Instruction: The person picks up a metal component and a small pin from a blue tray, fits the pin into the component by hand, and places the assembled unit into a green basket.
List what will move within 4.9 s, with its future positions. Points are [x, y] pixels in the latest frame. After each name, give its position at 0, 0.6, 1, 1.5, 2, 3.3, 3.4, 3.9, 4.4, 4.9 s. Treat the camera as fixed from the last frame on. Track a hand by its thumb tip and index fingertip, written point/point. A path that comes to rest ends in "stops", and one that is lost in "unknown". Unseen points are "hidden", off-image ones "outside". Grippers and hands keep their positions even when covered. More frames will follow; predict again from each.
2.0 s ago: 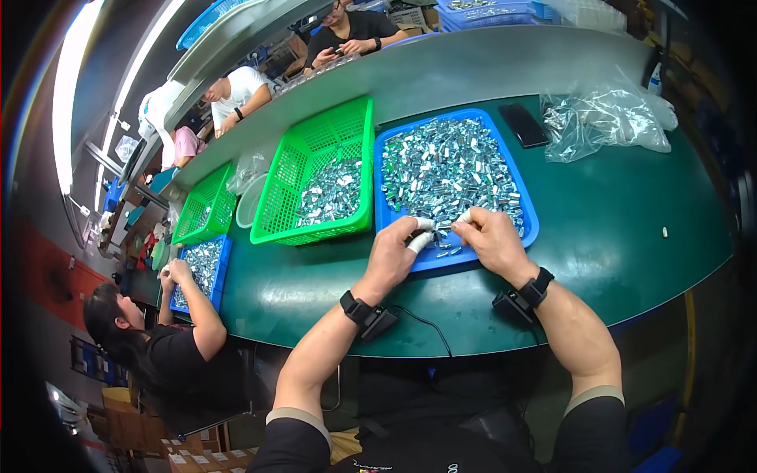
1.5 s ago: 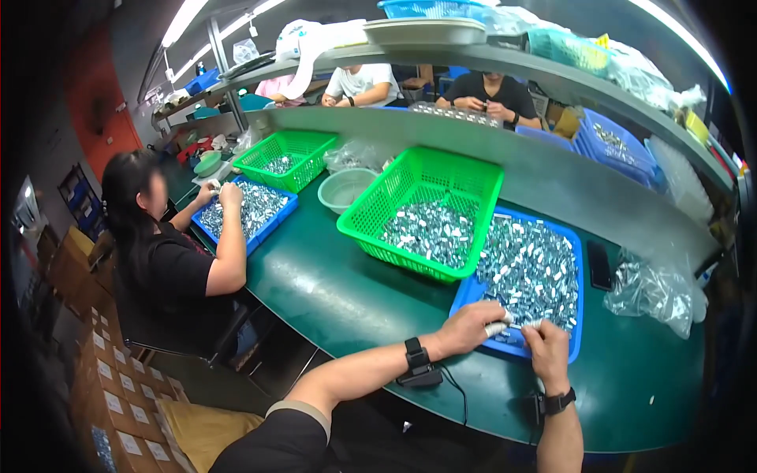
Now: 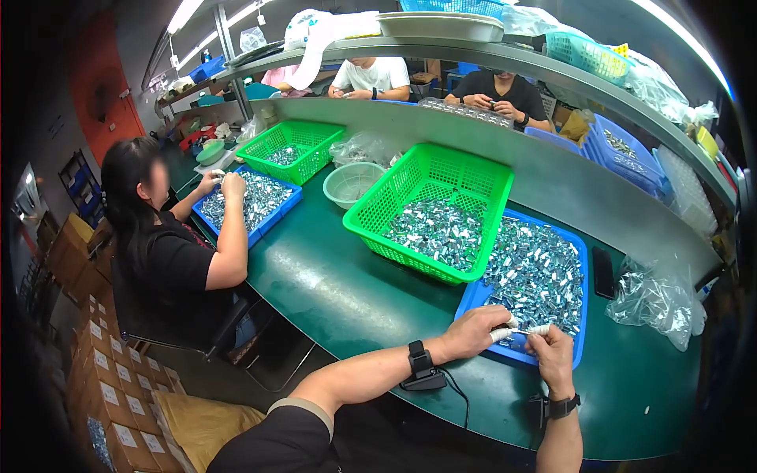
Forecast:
thin metal pin: [522, 332] [523, 329] [521, 327] [533, 315] [526, 327] [522, 333] [520, 336] [537, 333] [522, 332] [521, 334]
left hand: [510, 333]/[508, 325] [509, 332]/[509, 325] [506, 328]/[509, 320] [475, 274]/[482, 262] [483, 317]/[484, 310] [511, 340]/[508, 332] [511, 340]/[509, 331] [520, 338]/[517, 328] [510, 338]/[509, 329] [510, 337]/[510, 328]

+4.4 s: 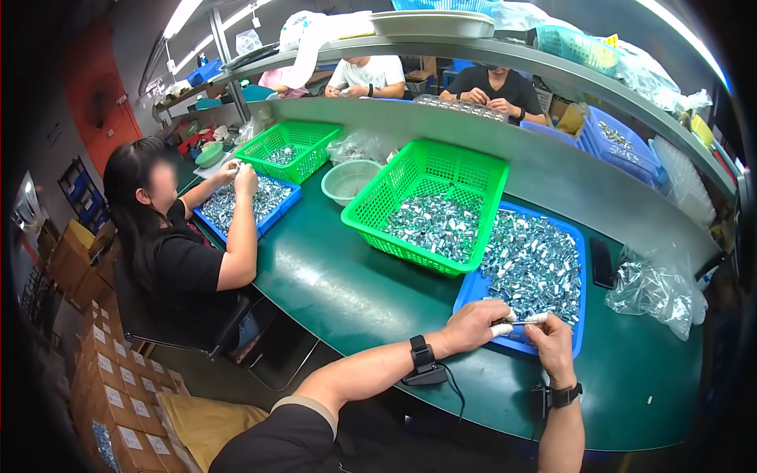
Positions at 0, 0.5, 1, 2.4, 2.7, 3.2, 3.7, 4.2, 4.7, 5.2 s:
small silver metal component: hidden hidden hidden hidden hidden hidden hidden [498, 302] [500, 307] [503, 319]
left hand: [508, 329]/[508, 320] [508, 328]/[508, 319] [495, 302]/[498, 292] [505, 316]/[507, 309] [507, 320]/[508, 313] [471, 245]/[471, 231] [496, 302]/[501, 294] [486, 311]/[494, 300] [491, 311]/[494, 302] [502, 325]/[501, 313]
right hand: [526, 329]/[527, 327] [526, 325]/[525, 335] [533, 319]/[530, 330] [530, 314]/[522, 320] [531, 313]/[523, 331] [540, 310]/[530, 327] [534, 310]/[526, 324] [534, 311]/[526, 326] [532, 314]/[525, 328] [522, 322]/[519, 327]

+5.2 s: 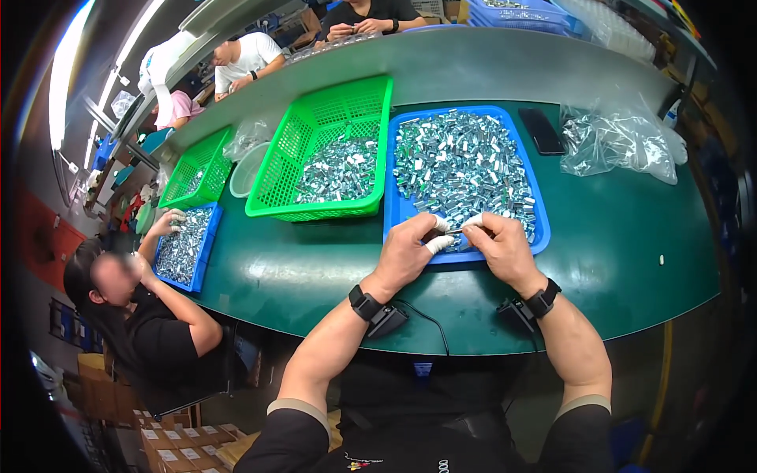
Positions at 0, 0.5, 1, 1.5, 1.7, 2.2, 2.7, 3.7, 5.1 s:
thin metal pin: [455, 232] [462, 237] [464, 213] [462, 221] [449, 227] [452, 225] [452, 225] [453, 228] [458, 218]
left hand: [450, 240]/[443, 228] [456, 244]/[450, 235] [375, 178]/[369, 167] [411, 223]/[417, 212] [435, 225]/[434, 213] [437, 228]/[438, 219] [437, 227]/[437, 219] [418, 223]/[419, 215] [418, 212]/[423, 200]
right hand: [469, 228]/[469, 235] [467, 234]/[474, 243] [478, 204]/[476, 228] [472, 211]/[471, 235] [463, 222]/[465, 239] [466, 221]/[465, 236] [463, 220]/[464, 237] [465, 220]/[466, 239] [468, 210]/[468, 233]

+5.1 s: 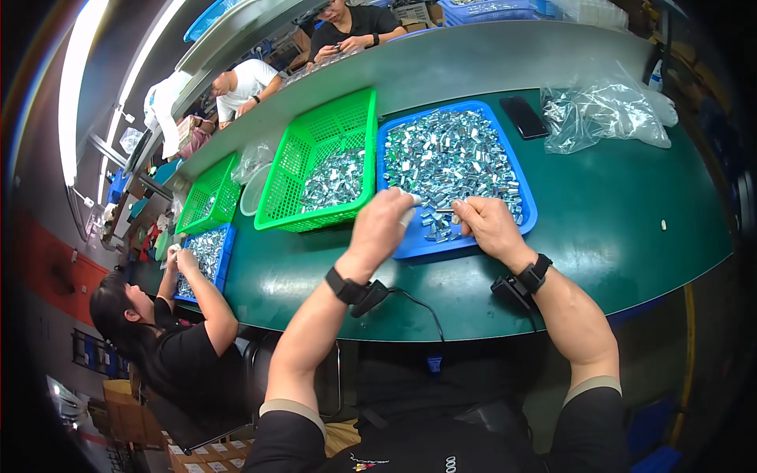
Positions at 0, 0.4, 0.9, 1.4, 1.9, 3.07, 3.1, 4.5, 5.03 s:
thin metal pin: [446, 210] [444, 213] [443, 214] [445, 218] [447, 211] [447, 215] [446, 215] [453, 220] [460, 228]
small silver metal component: hidden [421, 213] [426, 213] [436, 221] hidden hidden hidden hidden hidden
left hand: [408, 209]/[411, 198] [418, 219]/[421, 209] [422, 220]/[424, 209] [430, 229]/[429, 219] [381, 189]/[384, 176] [433, 221]/[432, 214] [432, 222]/[431, 215] [437, 229]/[443, 213] [448, 234]/[449, 218]
right hand: [454, 201]/[459, 224] [452, 207]/[458, 227] [452, 211]/[459, 226] [451, 214]/[459, 227] [455, 199]/[460, 222] [455, 207]/[461, 223] [455, 208]/[462, 225] [465, 215]/[467, 225] [470, 224]/[471, 230]

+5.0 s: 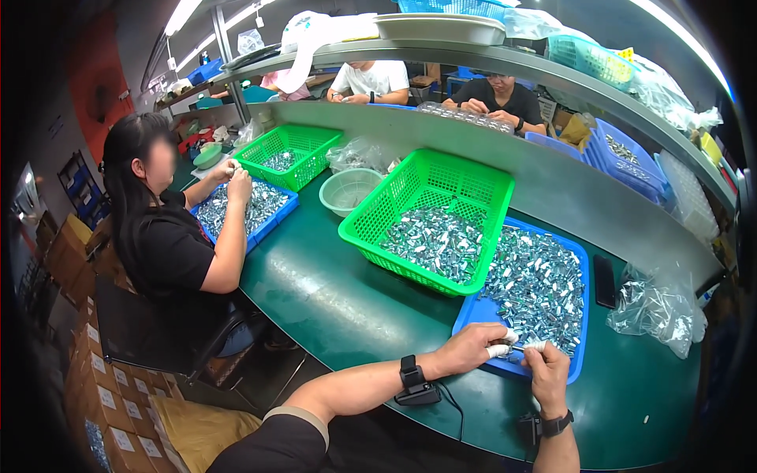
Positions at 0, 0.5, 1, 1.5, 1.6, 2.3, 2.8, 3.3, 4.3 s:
thin metal pin: [518, 349] [519, 347] [517, 341] [523, 337] [523, 333] [520, 340] [518, 342] [514, 340] [516, 334]
left hand: [507, 348]/[515, 335] [507, 349]/[511, 339] [506, 344]/[509, 334] [496, 326]/[505, 309] [492, 338]/[500, 323] [499, 334]/[505, 326] [499, 342]/[510, 331] [498, 343]/[507, 331] [502, 330]/[505, 324]
right hand: [528, 350]/[525, 354] [531, 347]/[528, 353] [530, 338]/[523, 353] [534, 333]/[526, 346] [535, 331]/[527, 344] [531, 341]/[527, 350] [525, 345]/[524, 346] [523, 345]/[521, 342] [526, 340]/[520, 333]

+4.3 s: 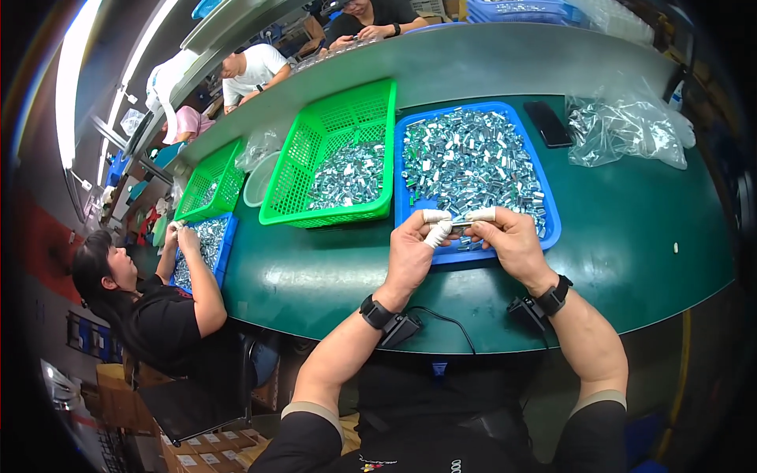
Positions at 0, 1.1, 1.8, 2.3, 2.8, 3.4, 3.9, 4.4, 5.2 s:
thin metal pin: [462, 222] [474, 211] [464, 231] [472, 234] [477, 234] [479, 230] [474, 228] [475, 226] [492, 188]
left hand: [448, 226]/[449, 218] [427, 225]/[430, 209] [451, 238]/[448, 229] [456, 242]/[453, 233] [461, 244]/[457, 234] [461, 240]/[458, 230] [458, 236]/[456, 227] [458, 234]/[455, 225] [424, 211]/[423, 197]
right hand: [477, 223]/[468, 219] [486, 200]/[487, 226] [475, 226]/[482, 235] [479, 228]/[491, 243] [485, 228]/[494, 242] [491, 223]/[491, 231] [485, 221]/[490, 236] [485, 223]/[488, 231] [505, 196]/[503, 202]

